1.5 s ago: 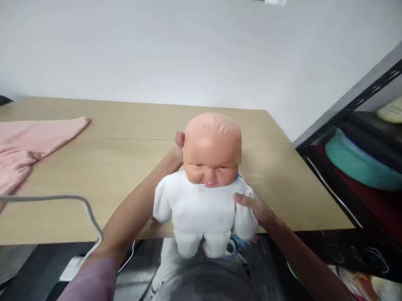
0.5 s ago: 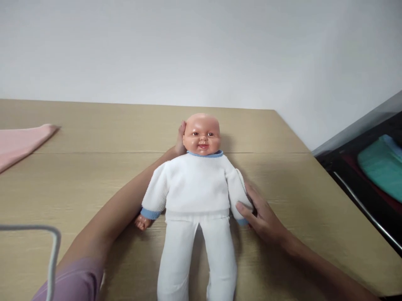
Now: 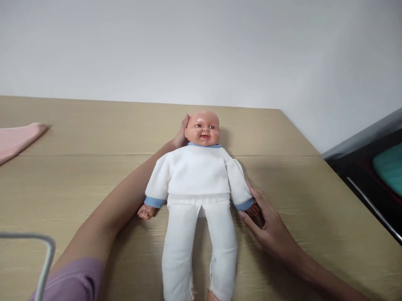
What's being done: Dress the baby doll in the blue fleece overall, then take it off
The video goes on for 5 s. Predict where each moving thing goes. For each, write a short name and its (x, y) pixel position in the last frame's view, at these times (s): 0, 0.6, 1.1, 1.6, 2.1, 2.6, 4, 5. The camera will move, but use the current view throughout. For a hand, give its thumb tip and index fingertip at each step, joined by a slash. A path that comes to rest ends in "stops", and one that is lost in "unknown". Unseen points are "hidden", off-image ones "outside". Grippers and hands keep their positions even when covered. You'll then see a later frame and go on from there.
left hand: (188, 111)/(208, 121) (190, 118)/(208, 132) (192, 119)/(208, 128) (193, 120)/(209, 129) stops
right hand: (242, 210)/(244, 183) (243, 211)/(243, 185) (243, 210)/(243, 186) (244, 210)/(243, 187) (244, 210)/(243, 187) (244, 210)/(243, 187) (287, 249)/(288, 268) unknown

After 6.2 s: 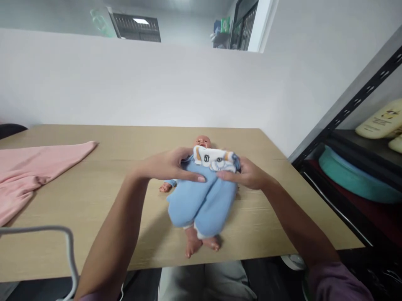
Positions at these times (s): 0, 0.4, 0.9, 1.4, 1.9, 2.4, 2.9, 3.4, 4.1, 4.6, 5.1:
blue fleece overall: (204, 191) (210, 186) (208, 184) (207, 186) (208, 173) (209, 221) (202, 251) (204, 261) (202, 246) (204, 220) (205, 214)
left hand: (205, 180)/(201, 170) (202, 177)/(199, 175) (195, 177)/(188, 181) (191, 179)/(182, 190) (205, 180)/(206, 166) (190, 212)/(188, 203) (185, 239)/(185, 240) (185, 254)/(186, 240) (182, 245)/(182, 221) (185, 224)/(188, 218) (183, 210)/(183, 207)
right hand: (214, 180)/(209, 167) (207, 187)/(199, 168) (217, 197)/(199, 178) (220, 201)/(198, 174) (214, 180)/(206, 174) (208, 209)/(199, 198) unknown

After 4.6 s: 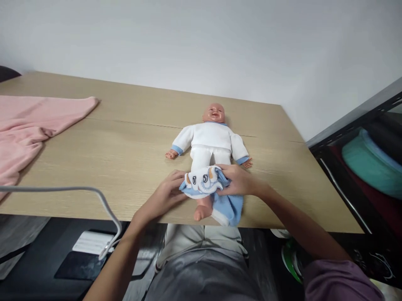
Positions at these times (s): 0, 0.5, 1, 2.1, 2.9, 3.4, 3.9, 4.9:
blue fleece overall: (212, 190) (214, 185) (221, 188) (225, 181) (222, 172) (225, 181) (224, 197) (226, 197)
left hand: (192, 190)/(195, 186) (192, 178)/(191, 175) (220, 180)/(216, 170) (213, 177)/(215, 175) (211, 168)/(214, 175) (229, 182)/(233, 179) (223, 195)/(226, 188) (229, 193)/(238, 176)
right hand: (213, 192)/(209, 182) (223, 180)/(217, 168) (234, 182)/(220, 166) (243, 175)/(232, 171) unknown

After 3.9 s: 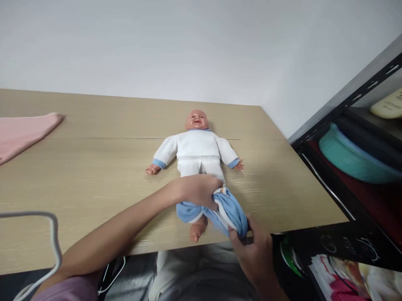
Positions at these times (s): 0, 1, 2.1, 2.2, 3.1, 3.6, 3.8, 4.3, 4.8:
blue fleece overall: (215, 210) (218, 209) (214, 199) (214, 197) (209, 188) (209, 182) (206, 177) stops
left hand: (214, 208)/(216, 199) (219, 206)/(227, 185) (222, 206)/(219, 183) (213, 198)/(209, 179) (195, 171)/(187, 170) (198, 164)/(192, 165) (191, 152)/(185, 155) (185, 151)/(182, 155) (187, 160)/(182, 165)
right hand: (233, 226)/(238, 232) (235, 216)/(233, 202) (239, 191)/(237, 188) (237, 180)/(236, 182) (228, 171)/(223, 166) (222, 161)/(223, 162) (216, 152)/(218, 155) (221, 154)/(219, 154) (222, 157)/(222, 156)

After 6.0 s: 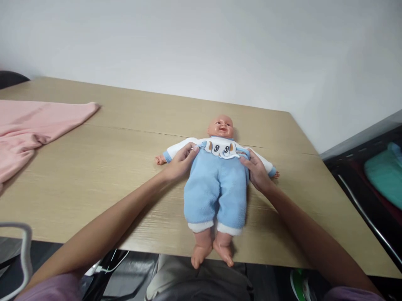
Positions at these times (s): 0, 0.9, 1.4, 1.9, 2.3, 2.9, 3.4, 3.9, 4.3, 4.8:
baby doll in white clothes: (219, 167) (218, 163) (219, 158) (220, 161) (219, 162) (217, 162) (218, 162) stops
blue fleece overall: (217, 181) (217, 177) (217, 171) (218, 176) (217, 176) (214, 176) (215, 177) (221, 178) stops
left hand: (201, 146)/(198, 155) (197, 158)/(203, 151) (199, 154)/(203, 155) (203, 158)/(205, 157) (199, 153)/(199, 155) (196, 145)/(194, 148) (199, 161)/(202, 158) (200, 155)/(200, 158) (194, 153)/(192, 155) (192, 143)/(192, 145)

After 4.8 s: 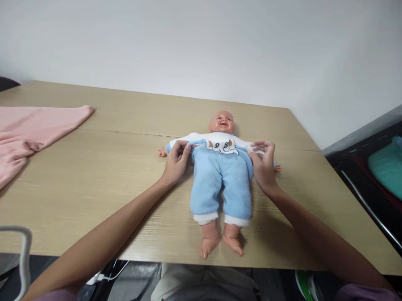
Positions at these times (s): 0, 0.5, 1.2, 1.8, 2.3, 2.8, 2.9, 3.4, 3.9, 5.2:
left hand: (191, 145)/(192, 147) (192, 151)/(192, 151) (180, 158)/(182, 154) (188, 138)/(185, 144) (201, 130)/(200, 135) (208, 130)/(205, 132) (209, 133)/(205, 134) (204, 143)/(205, 138) (247, 144)/(244, 144) (244, 142)/(238, 142)
right hand: (249, 151)/(256, 145) (188, 148)/(177, 144) (199, 142)/(190, 139) (203, 136)/(206, 137) (211, 132)/(215, 136) (219, 131)/(224, 135) (221, 140)/(226, 142) (244, 148)/(245, 142) (269, 162)/(273, 151) (251, 146)/(250, 149)

